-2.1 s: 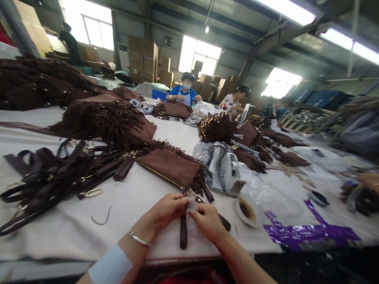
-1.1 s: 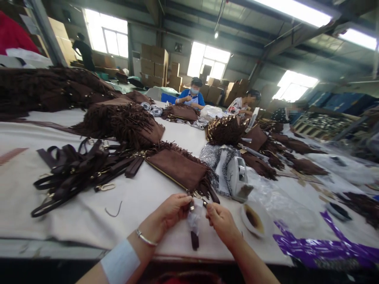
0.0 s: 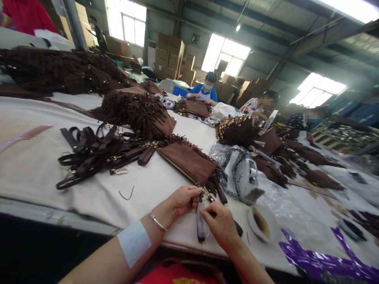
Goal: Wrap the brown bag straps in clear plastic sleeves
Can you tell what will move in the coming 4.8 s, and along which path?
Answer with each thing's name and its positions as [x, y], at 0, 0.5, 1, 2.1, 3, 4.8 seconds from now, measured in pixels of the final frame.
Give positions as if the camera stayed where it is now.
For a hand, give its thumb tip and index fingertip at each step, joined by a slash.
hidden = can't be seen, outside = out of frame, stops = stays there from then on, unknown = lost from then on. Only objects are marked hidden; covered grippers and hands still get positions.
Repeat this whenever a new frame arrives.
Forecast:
short clear plastic sleeve: [203, 219] [205, 215] [204, 208] [197, 190] hidden [196, 187]
left hand: [203, 191]/[201, 195] [204, 192]/[201, 198] [202, 190]/[201, 199] [201, 186]/[197, 194] [194, 191]/[195, 196] [199, 187]/[197, 195]
right hand: [204, 210]/[207, 216] [206, 206]/[207, 213] [204, 196]/[204, 204] [204, 193]/[200, 187] [197, 188]/[197, 191] [261, 195]/[261, 198]

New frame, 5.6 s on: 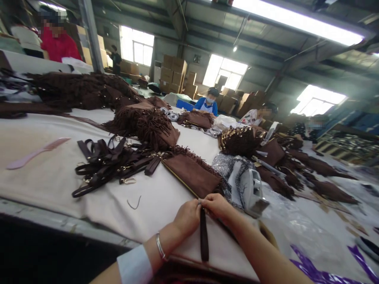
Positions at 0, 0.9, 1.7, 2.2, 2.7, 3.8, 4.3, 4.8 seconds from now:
brown fringed bag with straps: [193, 175] [194, 175] [194, 178] [193, 176] [194, 180] [205, 170] [203, 168] [202, 168]
short clear plastic sleeve: [200, 202] [200, 203] [196, 203] [196, 200] [192, 208] [185, 186] stops
left hand: [200, 204]/[203, 209] [200, 202]/[200, 212] [197, 206]/[200, 214] [197, 203]/[195, 210] [193, 203]/[190, 213] [211, 198]/[206, 208] [213, 208]/[214, 210] [206, 203]/[207, 206]
right hand: [199, 199]/[204, 207] [202, 207]/[202, 210] [199, 206]/[197, 212] [197, 197]/[193, 201] [207, 215]/[202, 215] [217, 223]/[214, 227] [209, 236]/[207, 242] unknown

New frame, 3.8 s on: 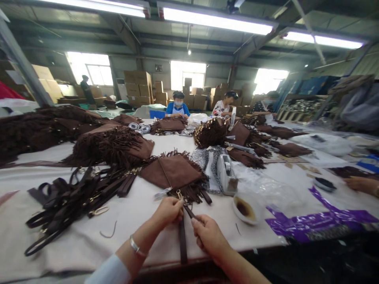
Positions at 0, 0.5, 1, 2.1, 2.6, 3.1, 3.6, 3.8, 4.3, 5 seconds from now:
brown fringed bag with straps: [172, 172] [170, 171] [171, 171] [166, 172] stops
long clear plastic sleeve: hidden hidden hidden [189, 232] [191, 232] [200, 250] [201, 250] [199, 250] [199, 252] [192, 233]
left hand: [184, 197]/[182, 208] [189, 205]/[189, 206] [182, 202]/[184, 205] [182, 204]/[186, 211] [185, 206]/[185, 211] [178, 203]/[180, 206] [182, 205]/[182, 205] [185, 212]/[187, 212] [177, 190]/[180, 196] [181, 193]/[181, 195]
right hand: [190, 218]/[191, 223] [184, 234]/[186, 240] unknown

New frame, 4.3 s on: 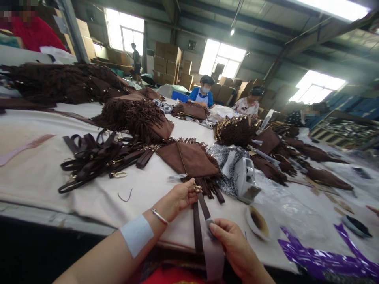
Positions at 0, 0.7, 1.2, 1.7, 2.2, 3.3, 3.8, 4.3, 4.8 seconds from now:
long clear plastic sleeve: [213, 248] [204, 225] [204, 213] [200, 209] [202, 218] [209, 228] [203, 218] [220, 186] [222, 188]
left hand: [195, 179]/[197, 186] [199, 183]/[199, 185] [196, 181]/[195, 183] [197, 187]/[194, 188] [200, 191]/[198, 195] [193, 191]/[194, 196] [191, 191]/[193, 196] [197, 193]/[198, 193] [196, 191]/[197, 193]
right hand: [210, 225]/[208, 231] [201, 188]/[199, 195] [198, 182]/[196, 189] [193, 180]/[194, 173] [195, 185]/[193, 182] [201, 207]/[203, 205] [209, 240]/[209, 218] [228, 183]/[224, 178] [229, 187]/[225, 182]

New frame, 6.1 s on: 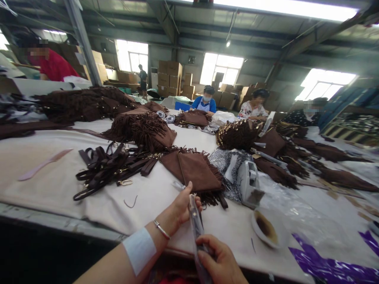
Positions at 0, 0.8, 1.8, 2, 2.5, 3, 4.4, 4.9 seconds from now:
long clear plastic sleeve: [197, 234] [185, 241] [181, 240] [179, 235] [174, 237] [175, 235] hidden [193, 201]
left hand: [190, 184]/[197, 196] [194, 212]/[195, 218] [195, 209]/[194, 215] [195, 204]/[193, 210] [190, 204]/[188, 210] [195, 206]/[193, 211] unknown
right hand: [200, 256]/[195, 247] [195, 200]/[193, 194] [194, 193]/[192, 195] [197, 191]/[194, 192] [195, 199]/[193, 201] [199, 200]/[191, 194] unknown

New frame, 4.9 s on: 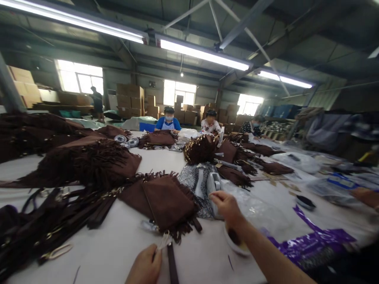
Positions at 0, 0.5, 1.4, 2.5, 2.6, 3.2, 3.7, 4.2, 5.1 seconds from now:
brown fringed bag with straps: [161, 200] [159, 201] [156, 204] [153, 207] stops
long clear plastic sleeve: [164, 241] [165, 240] [161, 246] [153, 250] [153, 250] outside outside outside outside
left hand: [159, 248]/[162, 260] [160, 248]/[161, 261] [158, 254]/[159, 267] [154, 258]/[154, 270] [154, 257]/[155, 270] [150, 256]/[154, 266] [153, 254]/[154, 266] [153, 254]/[153, 263] [142, 242]/[154, 266]
right hand: [212, 196]/[211, 197] [222, 193]/[224, 197] [184, 247]/[189, 261] [158, 256]/[158, 269] [159, 256]/[156, 268] [161, 259]/[151, 247] outside/[155, 238] outside/[159, 245] outside/[155, 239]

